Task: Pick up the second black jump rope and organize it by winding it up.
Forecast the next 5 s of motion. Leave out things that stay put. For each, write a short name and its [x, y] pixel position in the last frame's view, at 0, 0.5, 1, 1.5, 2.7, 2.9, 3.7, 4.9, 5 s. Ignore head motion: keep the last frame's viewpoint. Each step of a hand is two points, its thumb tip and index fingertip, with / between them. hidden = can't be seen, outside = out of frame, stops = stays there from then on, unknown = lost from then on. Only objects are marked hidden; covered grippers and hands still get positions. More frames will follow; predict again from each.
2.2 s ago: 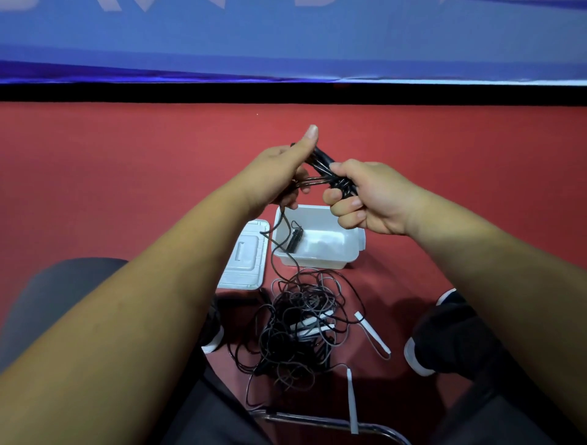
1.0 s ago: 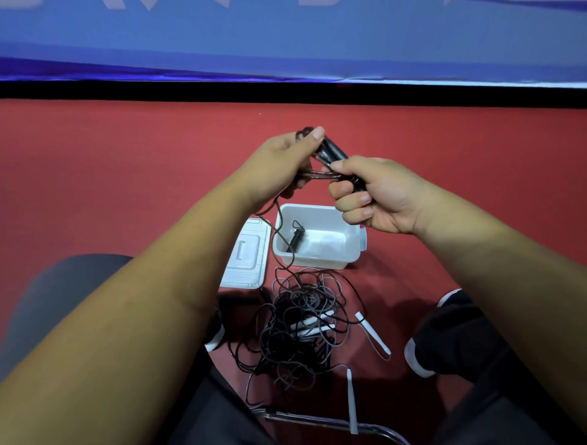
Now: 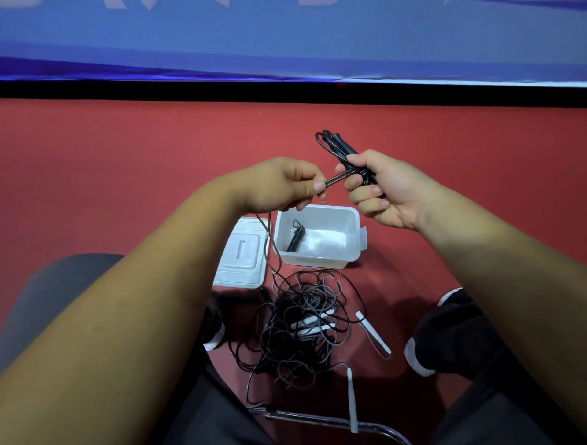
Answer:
black jump rope: [354, 163] [332, 183] [330, 235] [344, 207] [350, 148] [354, 149] [340, 167] [340, 165] [346, 154]
left hand: [321, 184]/[318, 200] [311, 207]/[313, 211] [320, 198]/[329, 189] [307, 211]/[320, 205] [325, 192]/[316, 192] [324, 183]/[322, 189] [316, 130]/[328, 143] [314, 138]/[324, 158] [315, 131]/[326, 161]
right hand: [347, 161]/[342, 171] [332, 198]/[348, 198] [337, 253]/[336, 250] [345, 225]/[343, 218] [345, 155]/[333, 156] [346, 161]/[337, 153] [337, 182]/[325, 175] [337, 178]/[331, 178] [342, 168]/[337, 167]

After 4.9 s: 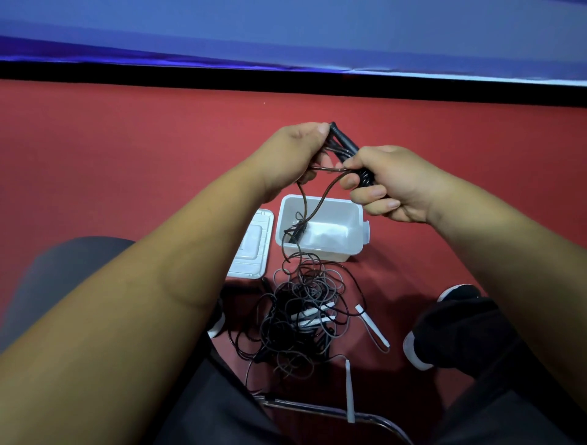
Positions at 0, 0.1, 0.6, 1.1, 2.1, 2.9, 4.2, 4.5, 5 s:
black jump rope: [349, 155] [356, 144] [355, 152] [353, 154] [337, 223] [353, 168] [366, 144] [364, 145] [384, 135]
left hand: [325, 126]/[334, 147] [326, 119]/[335, 151] [330, 195]/[336, 203] [317, 211]/[324, 213] [320, 187]/[326, 177] [321, 198]/[318, 202] [324, 186]/[321, 198] [321, 183]/[320, 195] [312, 192]/[310, 191]
right hand: [347, 169]/[341, 168] [352, 158]/[347, 157] [352, 163]/[342, 164] [346, 165]/[338, 160] [346, 238]/[346, 236] [338, 179]/[347, 180] [355, 150]/[352, 143] [355, 149]/[350, 139] [369, 140]/[370, 130]

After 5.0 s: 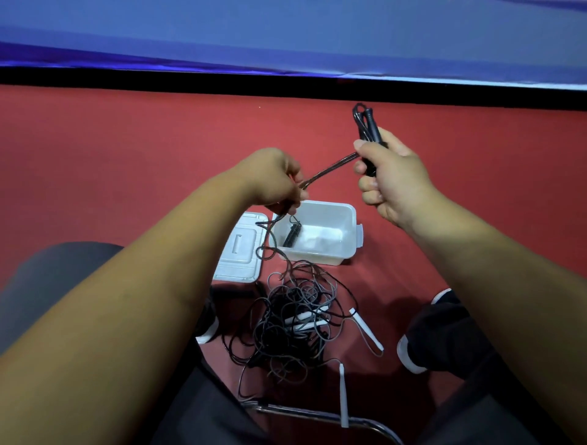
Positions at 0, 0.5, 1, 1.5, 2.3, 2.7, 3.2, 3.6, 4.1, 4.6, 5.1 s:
black jump rope: [371, 139] [338, 148] [313, 206] [314, 236] [356, 175] [360, 167] [370, 160] [356, 165] [335, 199] [335, 236] [350, 209]
left hand: [301, 196]/[299, 196] [290, 169]/[293, 173] [297, 176]/[305, 170] [318, 178]/[332, 173] [306, 204]/[308, 195] [316, 180]/[311, 186] [315, 169]/[328, 171] [309, 200]/[304, 200] [296, 188]/[306, 188] [314, 190]/[318, 183] [296, 198]/[307, 191]
right hand: [356, 144]/[357, 135] [332, 157]/[317, 152] [312, 218]/[298, 224] [314, 251]/[318, 250] [342, 184]/[349, 184] [360, 132]/[351, 170] [367, 133]/[353, 163] [349, 143]/[344, 177] [324, 189]/[291, 209] [320, 234]/[322, 250] [333, 199]/[337, 209]

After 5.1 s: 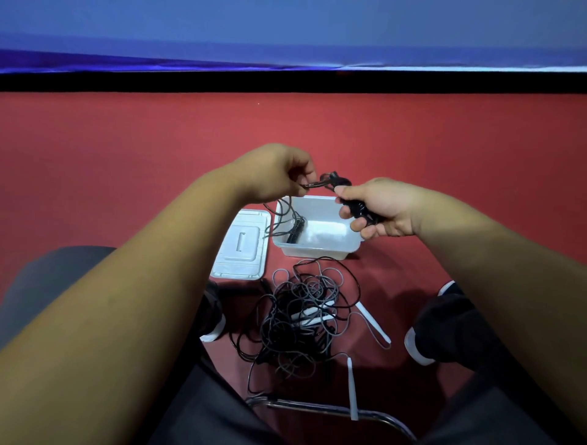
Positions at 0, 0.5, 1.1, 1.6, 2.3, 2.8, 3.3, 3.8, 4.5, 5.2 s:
black jump rope: [352, 203] [351, 175] [358, 170] [369, 157] [338, 189] [340, 237] [347, 202] [347, 182] [356, 176] [358, 172]
left hand: [298, 193]/[308, 185] [315, 183]/[303, 190] [304, 196]/[297, 191] [307, 139]/[322, 155] [305, 187]/[308, 193] [310, 194]/[319, 193] [302, 205]/[303, 195] [321, 188]/[325, 194] [321, 199]/[336, 194] [313, 179]/[318, 189]
right hand: [335, 193]/[340, 203] [350, 142]/[342, 176] [349, 153]/[349, 172] [368, 140]/[353, 162] [331, 175]/[324, 210] [321, 231]/[319, 250] [328, 185]/[335, 198] [338, 150]/[335, 183] [348, 156]/[345, 178] [351, 154]/[341, 179]

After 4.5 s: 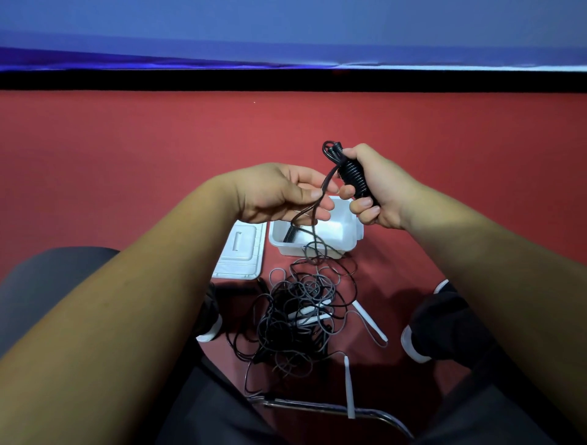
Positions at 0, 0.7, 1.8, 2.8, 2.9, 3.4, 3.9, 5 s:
black jump rope: [351, 174] [354, 171] [343, 173] [345, 227] [347, 229] [349, 241] [342, 207] [348, 218]
left hand: [316, 198]/[332, 193] [309, 178]/[314, 187] [294, 195]/[307, 203] [299, 192]/[316, 195] [300, 193]/[315, 196] [304, 206]/[317, 205] [289, 201]/[301, 202] [293, 184]/[310, 172]
right hand: [343, 155]/[341, 177] [346, 153]/[336, 177] [337, 149]/[331, 183] [320, 219]/[301, 241] [322, 224]/[311, 246] [329, 238]/[304, 260] [328, 200]/[302, 235] [321, 208]/[326, 218]

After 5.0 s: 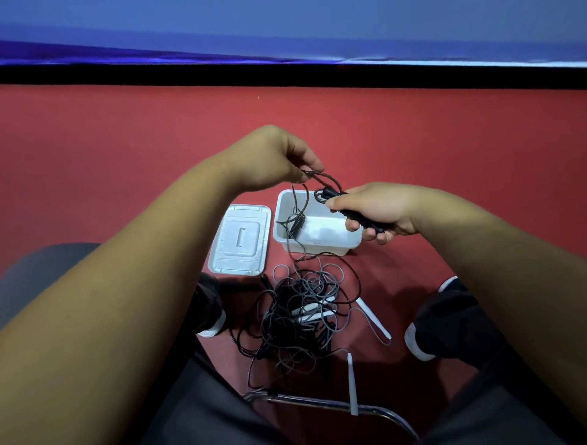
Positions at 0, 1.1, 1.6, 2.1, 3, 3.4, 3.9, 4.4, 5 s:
black jump rope: [355, 215] [356, 178] [348, 183] [342, 189] [337, 225] [337, 213] [341, 196] [346, 187] [337, 212]
left hand: [300, 179]/[317, 167] [312, 192]/[320, 186] [301, 197]/[303, 199] [301, 198]/[305, 204] [301, 191]/[315, 184] [303, 201]/[308, 188] [320, 194]/[307, 195] [309, 201]/[314, 194] [295, 210]/[307, 211]
right hand: [327, 204]/[333, 214] [350, 141]/[344, 179] [340, 160]/[329, 184] [329, 168]/[302, 206] [308, 202]/[303, 228] [323, 179]/[319, 210] [329, 161]/[324, 189] [333, 161]/[328, 190] [316, 191]/[294, 237]

